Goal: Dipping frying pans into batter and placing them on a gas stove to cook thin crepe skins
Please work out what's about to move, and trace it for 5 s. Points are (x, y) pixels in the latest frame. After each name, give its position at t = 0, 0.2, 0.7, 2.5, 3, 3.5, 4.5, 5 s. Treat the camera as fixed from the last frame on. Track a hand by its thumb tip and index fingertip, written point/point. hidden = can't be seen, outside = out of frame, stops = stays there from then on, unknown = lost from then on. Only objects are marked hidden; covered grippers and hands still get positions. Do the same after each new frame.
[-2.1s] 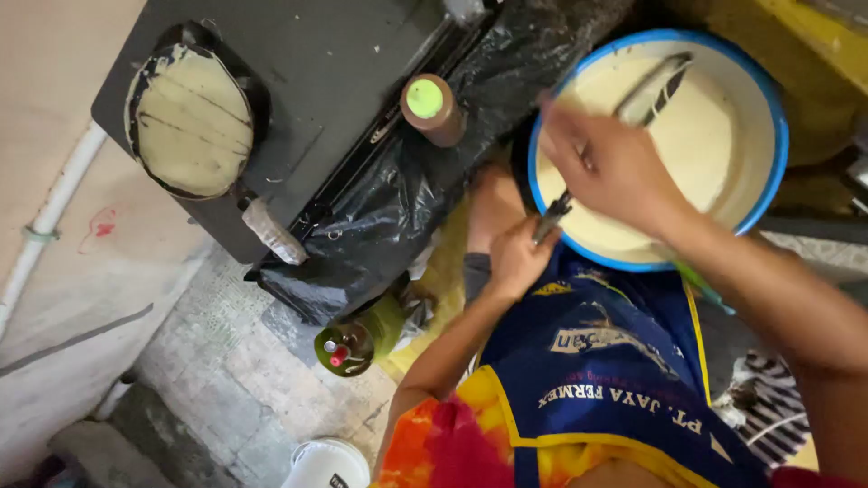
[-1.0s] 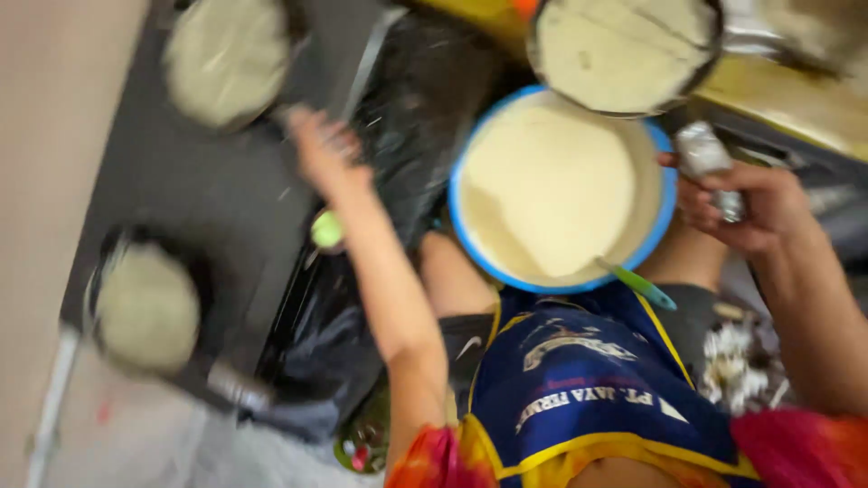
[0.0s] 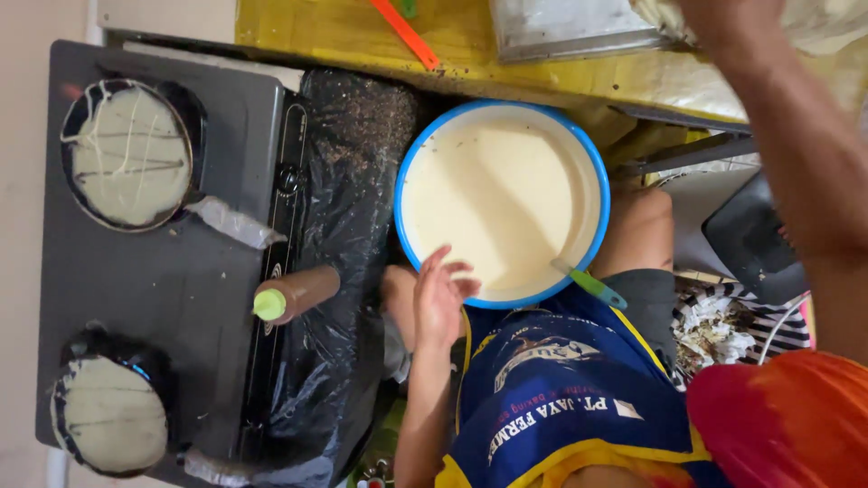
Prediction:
black frying pan with foil-wrapped handle: (411, 86) (392, 86) (185, 434) (196, 364) (352, 195) (469, 162) (765, 331) (752, 337)
brown squeeze bottle with green cap: (297, 294) (297, 294) (297, 294) (318, 252) (301, 248) stops
green spatula: (406, 7) hidden hidden hidden hidden (600, 62) (791, 358) (753, 333)
left hand: (435, 262)/(448, 248) (460, 267)/(430, 224) (357, 467)/(339, 456) (361, 422)/(366, 406) (419, 327)/(418, 318) (469, 289)/(468, 299) (685, 363)/(658, 362) (684, 368)/(653, 364)
right hand: outside/(653, 2) (526, 129)/(502, 168) (325, 332)/(304, 251) (337, 289)/(316, 221) unknown

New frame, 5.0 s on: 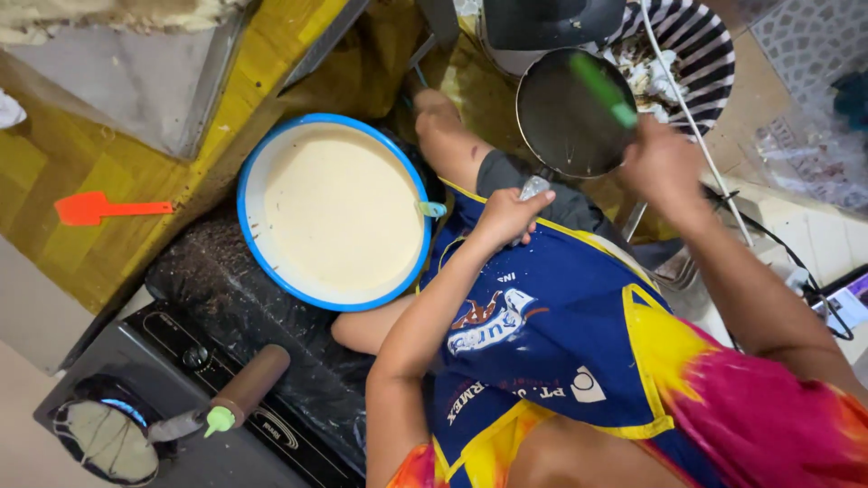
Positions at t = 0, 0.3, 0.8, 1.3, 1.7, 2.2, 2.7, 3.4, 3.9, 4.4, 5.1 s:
black frying pan with foil-wrapped handle: (576, 113) (589, 122) (504, 107) (498, 127) (562, 125) (300, 174) (259, 305) (298, 310) (280, 289) (262, 296) (267, 263)
ladle with green handle: (429, 209) (429, 209) (429, 209) (429, 209) (429, 209) (429, 209) (429, 209) (349, 181) (341, 194) (258, 253) (288, 282)
green spatula: (604, 89) (612, 71) (643, 51) (564, 73) (623, 73) (426, 78) hidden hidden hidden hidden hidden
left hand: (552, 195)/(535, 213) (565, 202)/(544, 217) (486, 209)/(477, 223) (482, 225)/(474, 241) (531, 213)/(515, 231) (376, 298)/(380, 306) (372, 363)/(376, 371) (370, 356)/(386, 369) (335, 332)/(357, 336) (324, 338)/(349, 332) (335, 311)/(361, 302)
right hand: (634, 148)/(640, 143) (616, 132)/(620, 121) (659, 96)/(663, 88) (606, 96)/(618, 104) (649, 105)/(666, 108) (471, 105)/(441, 75) (249, 183)/(245, 174) (382, 147)/(381, 141) (399, 158)/(359, 145) (319, 210)/(275, 223) (331, 250)/(309, 258)

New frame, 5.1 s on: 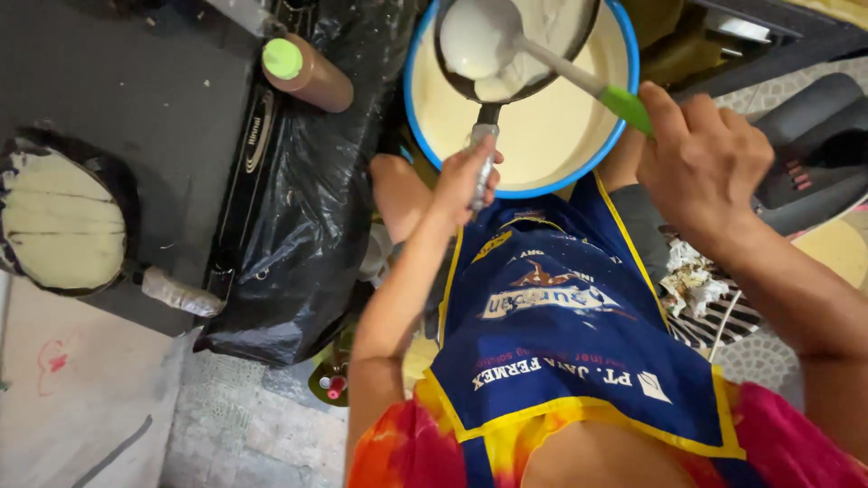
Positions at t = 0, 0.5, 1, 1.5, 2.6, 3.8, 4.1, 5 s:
black frying pan with foil-wrapped handle: (518, 34) (569, 92) (573, 76) (565, 62) (498, 82) (60, 249) (63, 218) (56, 213)
black frying pan with foil-wrapped handle: (61, 221) (61, 221) (61, 221) (61, 221) (61, 221) (214, 99) outside (295, 16)
ladle with green handle: (570, 72) (604, 81) (655, 53) (599, 82) (584, 161) (609, 168) stops
left hand: (491, 138)/(499, 161) (506, 182)/(490, 196) (522, 204)/(523, 209) (506, 183)/(506, 193) (447, 174)/(436, 170) (166, 273)/(192, 262) (146, 307)/(165, 285) (374, 205)/(381, 210)
right hand: (662, 105)/(645, 85) (671, 148)/(671, 98) (714, 121)/(728, 83) (677, 139)/(677, 90) (557, 164)/(625, 125) (343, 116)/(300, 111) (592, 65)/(530, 60) unknown

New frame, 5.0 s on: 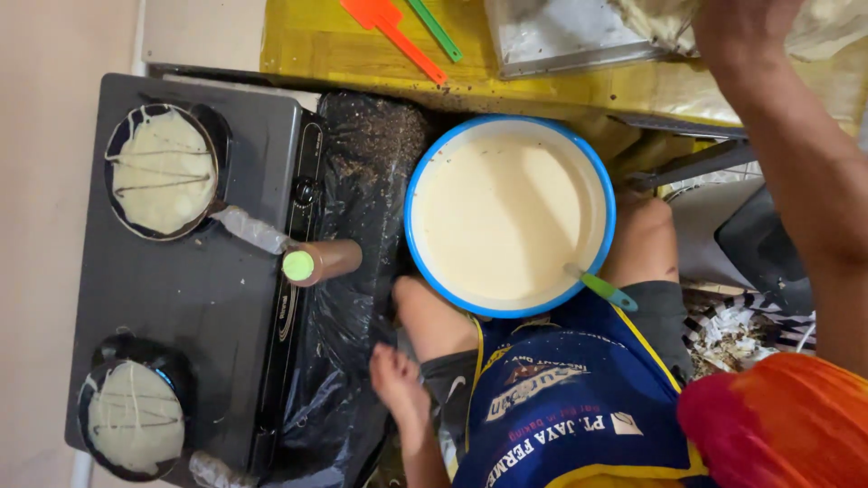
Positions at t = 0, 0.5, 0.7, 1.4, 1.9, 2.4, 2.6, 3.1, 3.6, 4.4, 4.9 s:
black frying pan with foil-wrapped handle: (295, 236) (252, 256) (203, 394) (481, 246) (514, 239) (180, 378) (164, 447) (445, 242) (457, 225) (429, 215) (466, 197)
brown squeeze bottle with green cap: (321, 262) (321, 262) (321, 262) (551, 272) (593, 257) (347, 268) (310, 288) stops
ladle with green handle: (597, 285) (597, 285) (597, 285) (597, 285) (597, 285) (597, 285) (597, 285) (585, 270) (617, 216) (509, 222) (518, 263)
left hand: (384, 350)/(391, 353) (441, 331)/(414, 318) (371, 422)/(359, 410) (482, 354)/(480, 364) (505, 341)/(506, 350) (352, 411)/(353, 417) (339, 458)/(347, 463) (452, 357)/(455, 374) (440, 320)/(419, 330) (422, 307)/(439, 317) (479, 294)/(493, 304)

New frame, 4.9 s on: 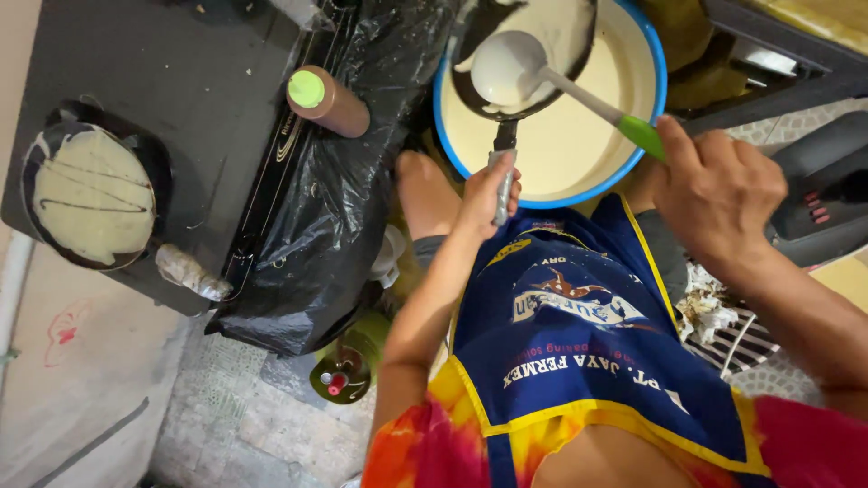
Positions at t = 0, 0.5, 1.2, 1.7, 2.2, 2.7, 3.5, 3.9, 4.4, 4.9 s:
black frying pan with foil-wrapped handle: (301, 12) (301, 12) (301, 12) (301, 12) (301, 12) (301, 12) outside outside outside (293, 84)
black frying pan with foil-wrapped handle: (523, 47) (567, 100) (584, 79) (523, 80) (551, 102) (527, 81) outside outside outside outside
ladle with green handle: (586, 99) (627, 83) (659, 55) (666, 121) (603, 180) (609, 186) (618, 194) stops
left hand: (508, 158)/(516, 176) (518, 189)/(505, 201) (524, 198)/(522, 210) (474, 188)/(455, 189) (465, 193)/(455, 182) (464, 183)/(453, 188) outside/(368, 30) outside (459, 152)/(502, 156) (469, 158)/(492, 153)
right hand: (675, 145)/(660, 117) (678, 148)/(685, 113) (702, 128)/(717, 85) (709, 167)/(709, 138) (630, 185)/(631, 191) (519, 142)/(532, 137) outside (718, 9)/(659, 9) outside outside

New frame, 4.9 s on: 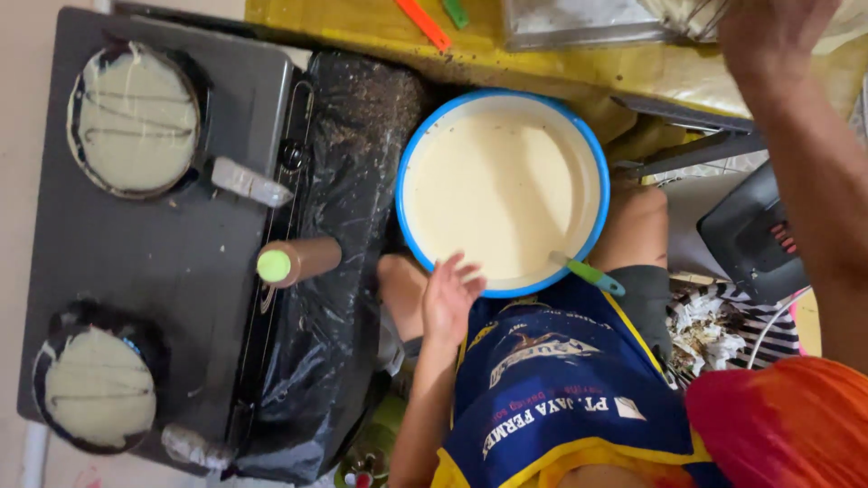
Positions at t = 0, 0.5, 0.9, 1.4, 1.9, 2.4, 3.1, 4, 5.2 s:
black frying pan with foil-wrapped handle: (229, 293) (168, 358) (206, 363) (509, 243) (454, 234) (164, 415) (454, 238) (439, 218) (498, 247)
brown squeeze bottle with green cap: (298, 260) (298, 260) (343, 223) (572, 211) (560, 234) (302, 257) stops
ladle with green handle: (583, 271) (583, 271) (583, 271) (583, 271) (583, 271) (583, 271) (568, 228) (526, 211) (548, 214)
left hand: (438, 265)/(460, 253) (372, 373)/(355, 360) (350, 414)/(357, 418) (512, 317)/(504, 338) (479, 320)/(479, 335) (353, 431)/(364, 432) (452, 318)/(446, 333) (432, 270)/(437, 291) (481, 281)/(471, 298)
right hand: (732, 11)/(735, 14) (355, 290)/(358, 275) (337, 254)/(342, 198) (581, 244)/(574, 189) (548, 258)/(566, 188) (315, 282)/(309, 221) (607, 231)/(611, 232) (623, 226)/(599, 207) (627, 244)/(620, 212)

